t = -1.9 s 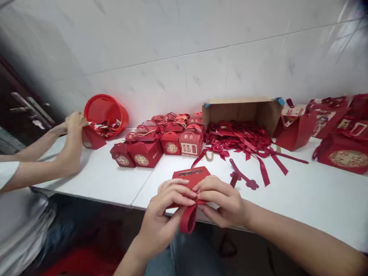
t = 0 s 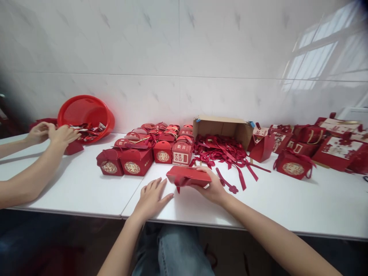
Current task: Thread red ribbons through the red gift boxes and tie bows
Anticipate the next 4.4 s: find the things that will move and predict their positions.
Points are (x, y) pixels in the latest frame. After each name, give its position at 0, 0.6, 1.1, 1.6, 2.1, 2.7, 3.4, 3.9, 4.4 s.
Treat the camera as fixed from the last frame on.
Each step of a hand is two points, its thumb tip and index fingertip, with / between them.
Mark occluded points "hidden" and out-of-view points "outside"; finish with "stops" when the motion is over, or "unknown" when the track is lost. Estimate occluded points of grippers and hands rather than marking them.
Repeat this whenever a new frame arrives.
red tapered gift box with red loop handle: (189, 177) (292, 167) (283, 169) stops
gold strap handle: (199, 167) (199, 167) (199, 167) (199, 167) (199, 167) (199, 167) (184, 181) (181, 198) (182, 195)
left hand: (171, 194)/(168, 182) (172, 193)/(166, 180) (173, 194)/(166, 181) (173, 194)/(166, 183) (172, 194)/(166, 183) (170, 194)/(166, 182) (167, 182)/(168, 181) (180, 189)/(182, 185) (178, 191)/(181, 191)
right hand: (194, 187)/(197, 171) (277, 183)/(310, 183) (273, 185)/(310, 184) (273, 184)/(304, 181) (273, 183)/(300, 186) (262, 166)/(266, 160) (195, 179)/(188, 181) (186, 194)/(182, 194) (185, 191)/(180, 189)

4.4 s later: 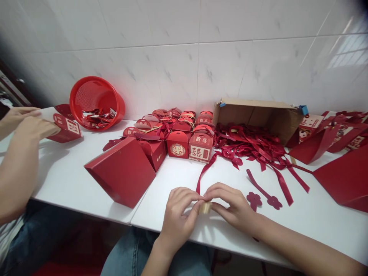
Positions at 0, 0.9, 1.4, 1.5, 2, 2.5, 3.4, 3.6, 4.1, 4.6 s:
plain red tapered gift box: (122, 172) (122, 172) (122, 172) (122, 172) (122, 172) (122, 172) (122, 172) (122, 172) (133, 177) (168, 195)
gold strap handle: (205, 207) (213, 206) (214, 205) (213, 206) (213, 212) (198, 229) (196, 205) (200, 182) (190, 244) (158, 234)
left hand: (200, 202)/(205, 203) (199, 201)/(202, 202) (200, 203)/(204, 204) (199, 204)/(205, 204) (199, 201)/(201, 204) (205, 203)/(202, 212) unknown
right hand: (211, 205)/(204, 202) (207, 199)/(200, 203) (204, 201)/(201, 201) (205, 201)/(201, 202) (206, 205)/(202, 206) (211, 212)/(204, 209) (212, 206)/(209, 208) (218, 183)/(214, 183) (208, 203)/(197, 225) (175, 203)/(167, 210)

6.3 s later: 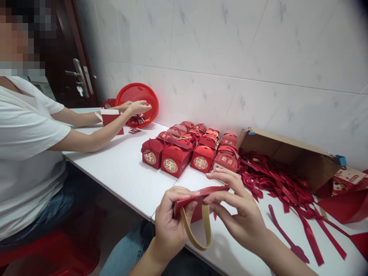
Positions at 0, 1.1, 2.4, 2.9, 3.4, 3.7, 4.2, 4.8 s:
plain red tapered gift box: (198, 205) (211, 209) (209, 205) (213, 203) (212, 203) (211, 205) (211, 206) (208, 208)
gold strap handle: (197, 236) (179, 216) (186, 233) (190, 228) (189, 228) (191, 227) (189, 221) (184, 224)
left hand: (191, 203)/(190, 200) (171, 204)/(174, 200) (200, 223)/(210, 218) (208, 235)/(214, 217) (205, 231)/(212, 219) (207, 233)/(213, 212) (204, 222)/(204, 215) (194, 220)/(200, 218)
right hand: (214, 200)/(207, 203) (219, 216)/(223, 222) (212, 229)/(215, 231) (216, 220)/(217, 216) (214, 220)/(215, 220) (213, 222)/(215, 221) (212, 217)/(216, 219) (210, 227)/(208, 215)

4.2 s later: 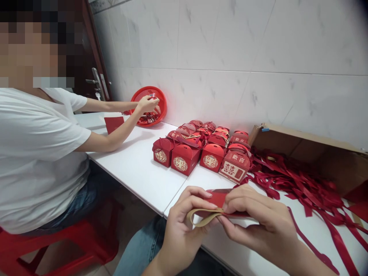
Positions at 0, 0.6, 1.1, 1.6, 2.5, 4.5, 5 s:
plain red tapered gift box: (221, 203) (219, 206) (214, 205) (214, 207) (252, 200) hidden outside
gold strap handle: (200, 218) (195, 220) (194, 220) (194, 222) (247, 166) hidden hidden
small printed red gift box with rope handle: (236, 165) (236, 165) (236, 165) (236, 165) (236, 165) (236, 170) (237, 178)
left hand: (215, 220)/(215, 212) (204, 217)/(210, 215) (203, 218)/(209, 217) (204, 219)/(210, 218) (207, 201)/(193, 176) (218, 219)/(216, 196) (219, 211)/(212, 188)
right hand: (223, 215)/(227, 217) (221, 224)/(218, 213) (219, 222)/(219, 220) (219, 223)/(219, 223) (245, 186)/(247, 186) (242, 175)/(242, 170) (252, 157)/(248, 154)

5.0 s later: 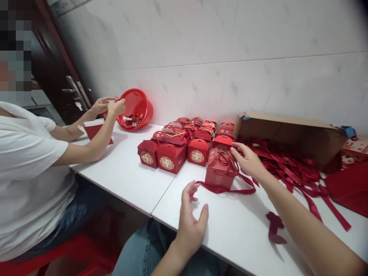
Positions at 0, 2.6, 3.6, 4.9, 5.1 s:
small printed red gift box with rope handle: (221, 170) (208, 188) (203, 190) (209, 196) (208, 203)
red satin ribbon: (221, 190) (148, 214) (196, 222) (196, 188) (192, 188)
left hand: (203, 205)/(195, 185) (156, 201)/(151, 201) (188, 206)/(178, 182) (197, 183)/(196, 190) (194, 183)/(191, 192)
right hand: (231, 149)/(229, 146) (216, 183)/(212, 160) (198, 209)/(207, 216) (211, 186)/(203, 184) (206, 193)/(202, 189)

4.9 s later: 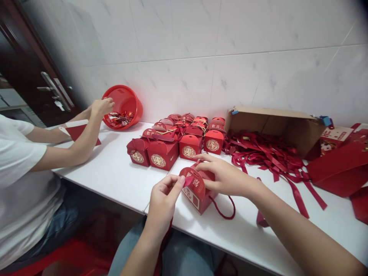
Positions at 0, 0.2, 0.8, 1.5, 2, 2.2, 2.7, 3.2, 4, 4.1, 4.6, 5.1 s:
small printed red gift box with rope handle: (199, 189) (198, 197) (199, 213) (211, 213) (204, 210) (206, 212) (208, 213) (208, 214) (210, 215) (211, 216) (202, 210) (206, 210)
red satin ribbon: (186, 182) (182, 183) (173, 200) (209, 165) (192, 182) (188, 180) (209, 174) (212, 178) (220, 176) (228, 171) (234, 163) (235, 166)
left hand: (186, 178)/(186, 185) (183, 178)/(181, 187) (184, 191)/(178, 203) (211, 164)/(216, 168) (202, 161)/(192, 175) (207, 173)/(202, 185) (215, 174)/(212, 186) (214, 174)/(212, 183) (218, 186)/(214, 169) (222, 189)/(215, 175) (182, 195)/(179, 194) (183, 202)/(178, 203)
right hand: (200, 180)/(193, 179) (195, 187)/(192, 183) (199, 186)/(196, 202) (217, 159)/(218, 168) (213, 193)/(219, 185) (220, 190)/(214, 179) (220, 194)/(210, 175) (216, 179)/(219, 187) (223, 166)/(223, 174) (233, 153)/(230, 161) (278, 114)/(275, 120) (287, 113)/(293, 118)

